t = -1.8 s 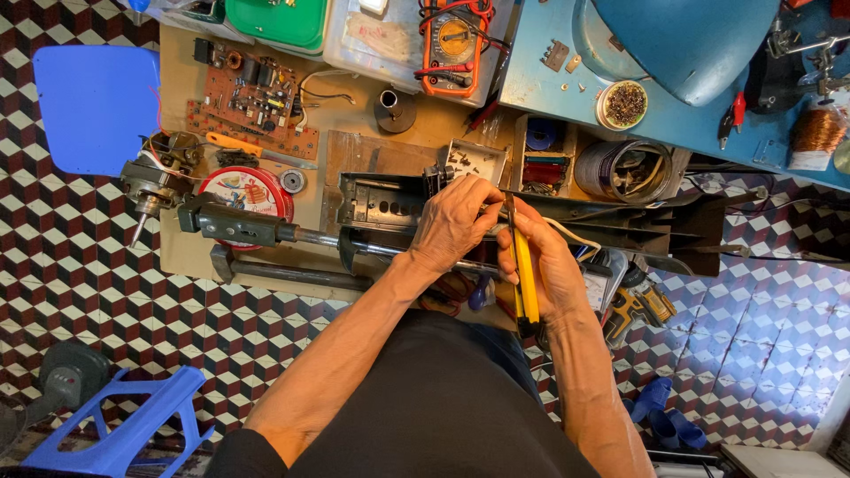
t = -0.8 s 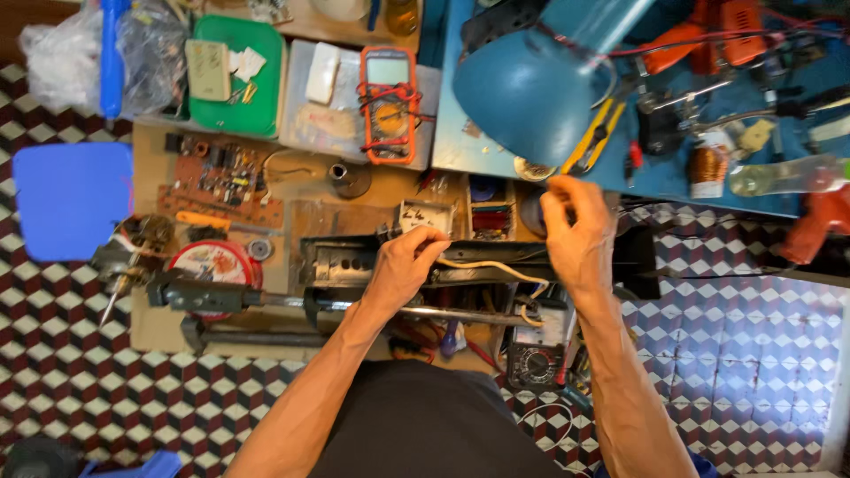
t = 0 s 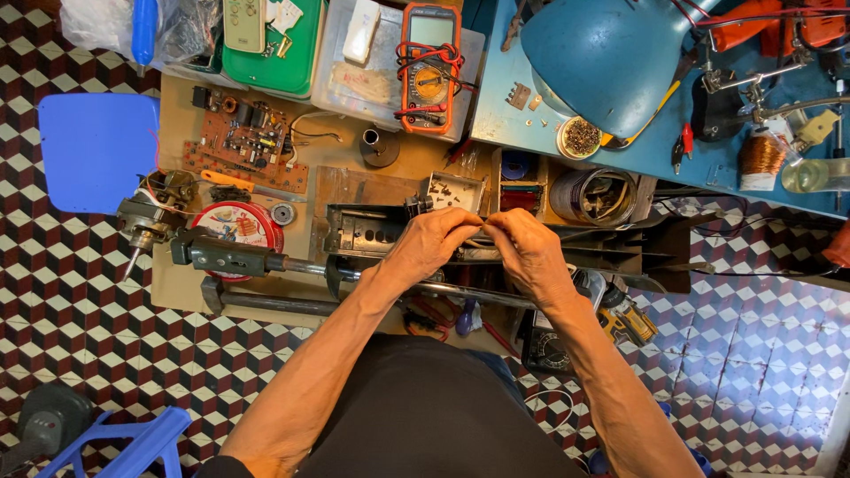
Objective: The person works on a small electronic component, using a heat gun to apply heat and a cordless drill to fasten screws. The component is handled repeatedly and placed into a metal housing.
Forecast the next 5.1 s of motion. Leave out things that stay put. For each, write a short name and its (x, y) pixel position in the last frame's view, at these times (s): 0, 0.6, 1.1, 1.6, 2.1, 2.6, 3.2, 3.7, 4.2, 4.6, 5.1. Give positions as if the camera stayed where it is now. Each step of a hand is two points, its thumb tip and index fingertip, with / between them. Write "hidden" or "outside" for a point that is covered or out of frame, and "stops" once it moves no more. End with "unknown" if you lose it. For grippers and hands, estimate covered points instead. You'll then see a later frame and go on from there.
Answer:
orange soldering gun: (839, 247) (839, 247) (839, 247) (839, 247) outside outside (654, 207) (637, 209) (621, 208) (624, 207) (631, 210)
thin black wire: (483, 222) (487, 230) (477, 227) (496, 230) (482, 190) (469, 200) (467, 207) stops
left hand: (476, 230)/(477, 224) (478, 230)/(477, 225) (471, 232)/(472, 226) (492, 230)/(491, 222) (474, 205)/(471, 186) (460, 207)/(461, 198) (458, 213)/(460, 208) stops
right hand: (489, 231)/(494, 222) (495, 224)/(493, 226) (485, 237)/(485, 227) (506, 225)/(498, 232) outside outside (601, 214)/(610, 208) (586, 214)/(613, 203) (581, 219)/(608, 202) (583, 219)/(612, 201) (585, 216)/(620, 203)

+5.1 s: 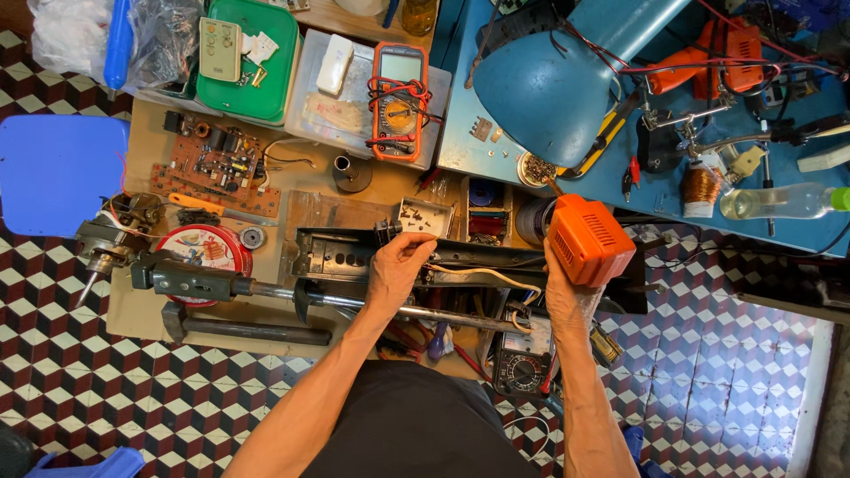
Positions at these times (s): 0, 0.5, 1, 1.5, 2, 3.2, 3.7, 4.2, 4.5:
orange soldering gun: (588, 240) (596, 242) (597, 243) (596, 242) (591, 279) (528, 301) stops
right hand: (547, 246)/(580, 233) (552, 248)/(585, 235) (548, 247)/(574, 237) (548, 245)/(560, 240) (546, 277)/(553, 270) (518, 323)/(494, 308) (517, 322)/(493, 309) stops

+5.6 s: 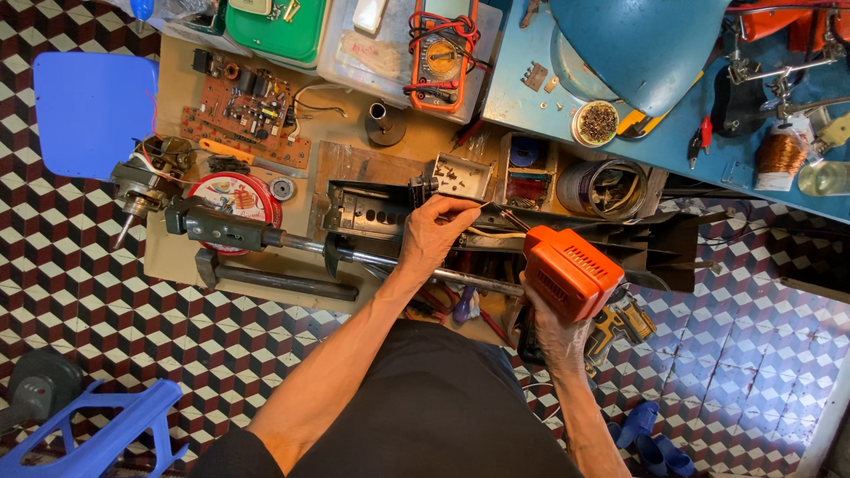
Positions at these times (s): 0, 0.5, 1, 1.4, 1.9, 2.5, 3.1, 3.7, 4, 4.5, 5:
orange soldering gun: (571, 272) (576, 271) (667, 223) (663, 214) (591, 269) (570, 264) (570, 264) (570, 266) (568, 266) (601, 271) outside
left hand: (475, 214)/(476, 208) (475, 215)/(475, 208) (473, 213)/(474, 205) (470, 211)/(472, 205) (471, 210)/(470, 206) (471, 209)/(472, 206) (472, 211)/(472, 206) (472, 211)/(472, 208) (472, 210)/(473, 207) (471, 205)/(471, 196) (473, 197)/(471, 190)
right hand: (533, 291)/(524, 277) (530, 289)/(522, 277) (606, 219)/(612, 219) (606, 208)/(623, 205) (541, 277)/(560, 261) (516, 285)/(533, 266) (520, 280)/(549, 259) (520, 281)/(539, 266) (521, 277)/(552, 255) (552, 272)/(565, 260) outside

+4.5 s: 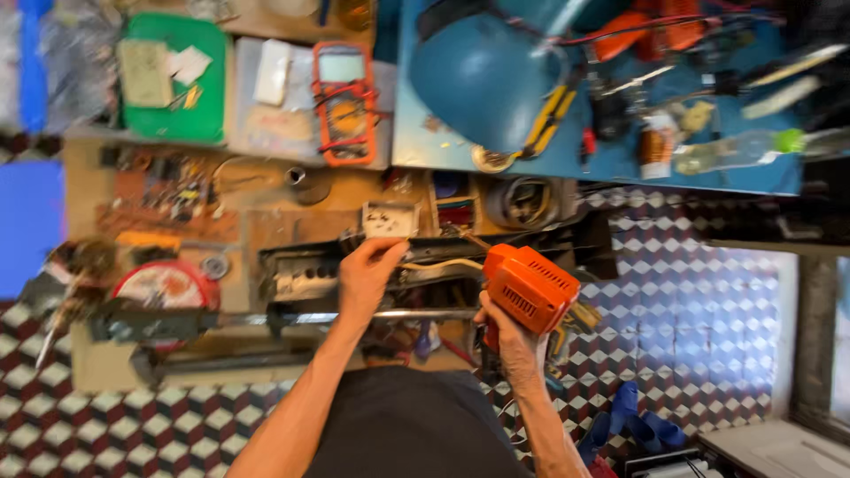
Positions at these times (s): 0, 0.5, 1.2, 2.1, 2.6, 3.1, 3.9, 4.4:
orange soldering gun: (530, 287) (787, 273) (784, 177) hidden hidden hidden hidden hidden
small push-button switch block: (352, 242) (352, 242) hidden (360, 244) (367, 240) (367, 227) (374, 223) (377, 220)
left hand: (403, 248)/(402, 240) (405, 240)/(403, 233) (411, 230)/(405, 227) (358, 264)/(342, 249) (368, 248)/(353, 233) (373, 226)/(366, 224) (363, 227)/(371, 218) (367, 227)/(369, 212)
right hand: (487, 297)/(498, 283) (775, 248)/(759, 252) (761, 179)/(751, 201) (407, 252)/(408, 245) (412, 249)/(410, 244) (413, 243)/(412, 239) (413, 236)/(411, 231) (411, 236)/(409, 234)

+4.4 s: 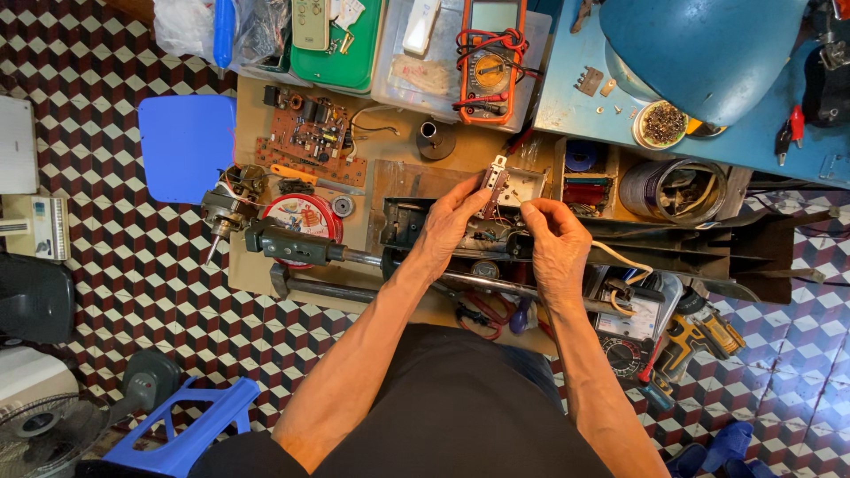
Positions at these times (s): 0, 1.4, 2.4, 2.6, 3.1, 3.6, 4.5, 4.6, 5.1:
left hand: (484, 192)/(487, 176) (485, 197)/(480, 175) (485, 200)/(477, 174) (486, 202)/(478, 175) (489, 205)/(481, 175) (486, 203)/(481, 183) (496, 219)/(488, 175) (495, 221)/(492, 176) (508, 217)/(495, 176)

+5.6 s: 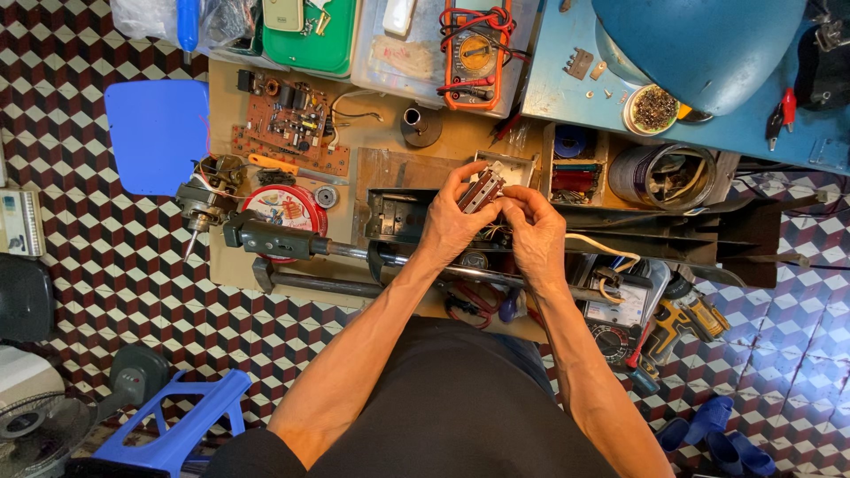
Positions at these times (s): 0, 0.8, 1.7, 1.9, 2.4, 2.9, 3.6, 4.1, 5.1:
left hand: (500, 206)/(484, 166) (498, 211)/(486, 167) (501, 208)/(491, 176) (503, 202)/(489, 170) (502, 200)/(487, 166) (487, 178)/(488, 166) (481, 176)/(488, 165) (482, 177)/(488, 166) (489, 181)/(492, 163)
right hand: (505, 204)/(503, 191) (505, 212)/(507, 201) (524, 206)/(518, 206) (520, 205)/(517, 210) (519, 207)/(519, 204) (517, 201)/(514, 203) (509, 199)/(506, 198) stops

